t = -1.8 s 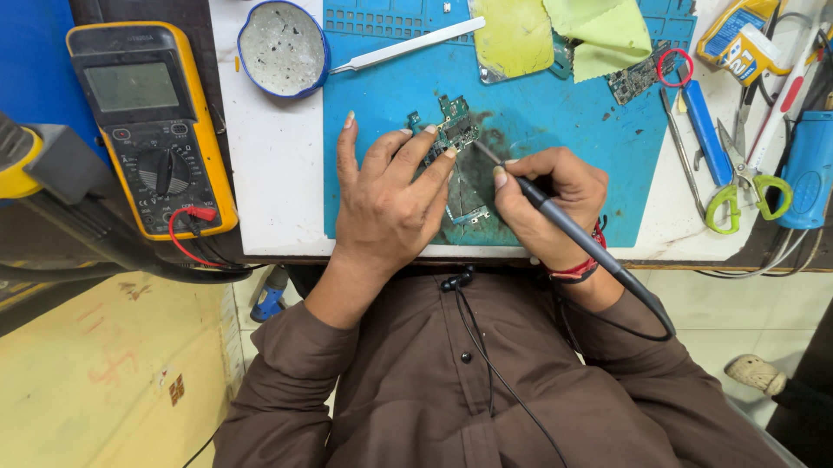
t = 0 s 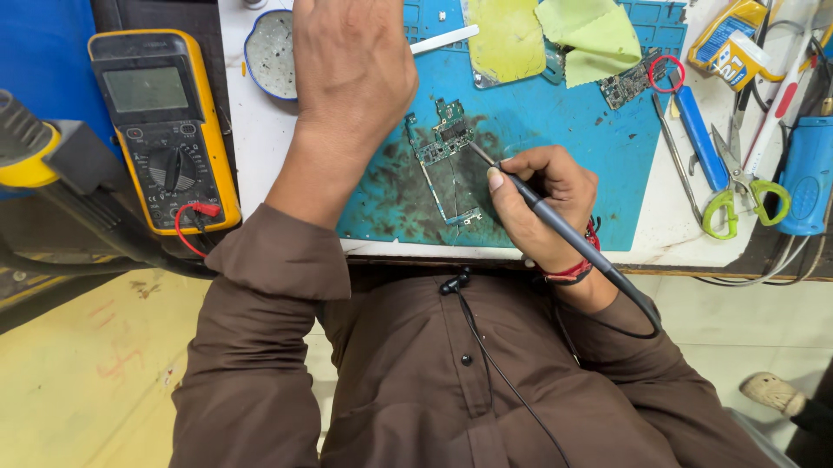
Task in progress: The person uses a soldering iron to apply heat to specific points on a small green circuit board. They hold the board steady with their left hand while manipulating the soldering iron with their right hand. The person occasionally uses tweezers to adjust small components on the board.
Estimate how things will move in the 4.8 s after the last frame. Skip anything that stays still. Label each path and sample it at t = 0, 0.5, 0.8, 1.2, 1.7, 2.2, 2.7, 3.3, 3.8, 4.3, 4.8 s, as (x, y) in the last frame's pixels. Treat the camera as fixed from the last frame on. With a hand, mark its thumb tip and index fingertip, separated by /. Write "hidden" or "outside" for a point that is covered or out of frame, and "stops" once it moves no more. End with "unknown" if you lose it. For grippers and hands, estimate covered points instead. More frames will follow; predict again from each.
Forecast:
grey soldering iron: (557, 222) (557, 220) (556, 220) (557, 219) (554, 219) (554, 217) (554, 217) (549, 217) (545, 236) (548, 217) (544, 211)
small green circuit board: (444, 138) (444, 138) (444, 138) (444, 138) (447, 133) (446, 133) (445, 132) (442, 138) (442, 161) (444, 137) (440, 128)
right hand: (497, 171)/(510, 167) (497, 170)/(510, 164) (497, 170)/(511, 164) (499, 169)/(513, 164) (497, 169)/(509, 167) (496, 168)/(506, 167) (495, 167)/(506, 166) (492, 174)/(503, 172) (490, 198)/(499, 195) (491, 175)/(502, 173) (488, 168)/(497, 166)

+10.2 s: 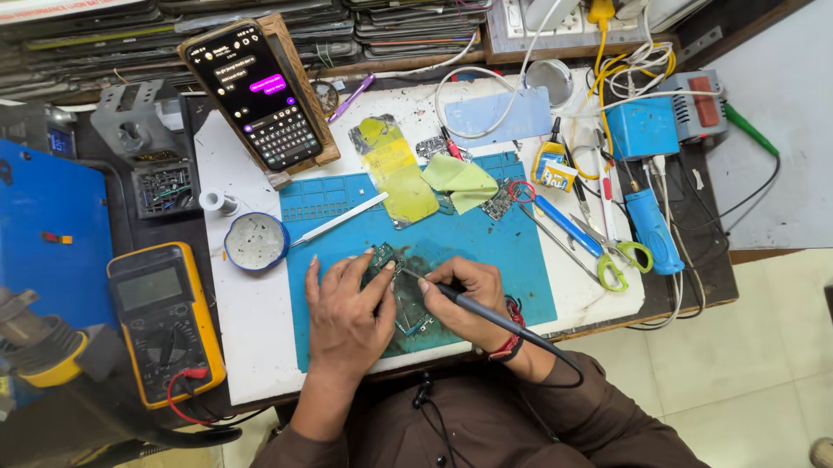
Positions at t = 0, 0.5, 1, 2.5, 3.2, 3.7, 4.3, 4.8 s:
grey soldering iron: (476, 308) (477, 309) (477, 309) (479, 312) (486, 298) (479, 299) (479, 297) (473, 282)
small green circuit board: (383, 261) (383, 260) (381, 262) (381, 262) (388, 280) (385, 273) stops
left hand: (390, 290)/(391, 265) (390, 289)/(390, 263) (388, 293)/(389, 266) (387, 290)/(389, 265) (393, 306)/(372, 247) (393, 303)/(373, 242) stops
right hand: (425, 285)/(434, 284) (423, 284)/(432, 284) (423, 286)/(430, 284) (423, 284)/(430, 283) (428, 280)/(432, 271) (424, 279)/(428, 278) (425, 276)/(430, 274) (420, 267)/(429, 266)

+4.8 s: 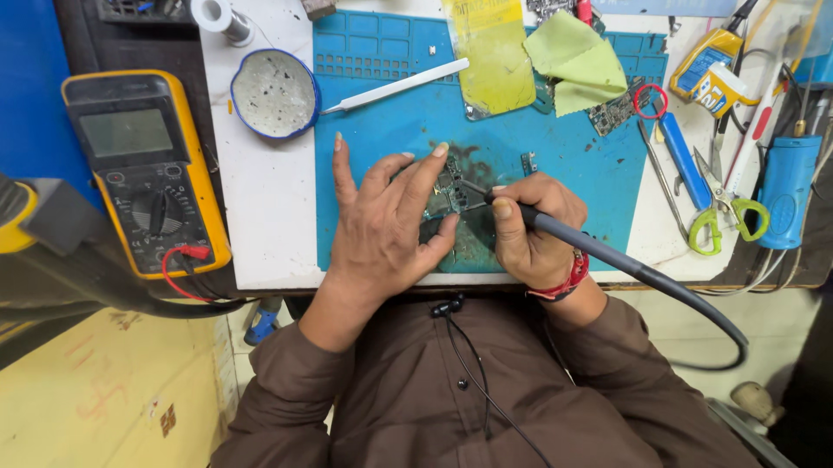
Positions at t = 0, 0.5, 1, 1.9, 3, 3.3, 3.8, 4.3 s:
grey soldering iron: (564, 231) (555, 232) (552, 235) (551, 235) (558, 239) (555, 238) (556, 237) (593, 240)
small green circuit board: (448, 194) (446, 192) (446, 193) (446, 193) (446, 196) (445, 196) (445, 196) (468, 204)
left hand: (454, 218)/(439, 144) (453, 216)/(439, 144) (453, 216)/(441, 145) (453, 216)/(441, 146) (454, 219)/(442, 151) (453, 218)/(440, 150) (453, 219)/(440, 152) (445, 239)/(451, 179)
right hand: (498, 195)/(508, 194) (485, 194)/(500, 196) (483, 196)/(497, 197) (480, 195)/(497, 197) (496, 198)/(506, 204) (496, 197)/(506, 203) (496, 200)/(507, 205) (534, 196)/(538, 190)

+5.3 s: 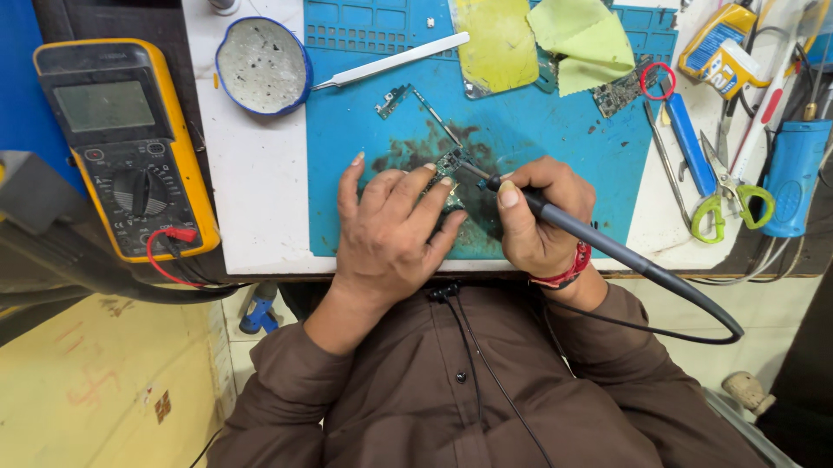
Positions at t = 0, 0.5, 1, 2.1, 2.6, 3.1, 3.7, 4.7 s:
grey soldering iron: (575, 227) (561, 228) (555, 226) stops
right hand: (506, 183)/(515, 182) (491, 183)/(504, 189) stops

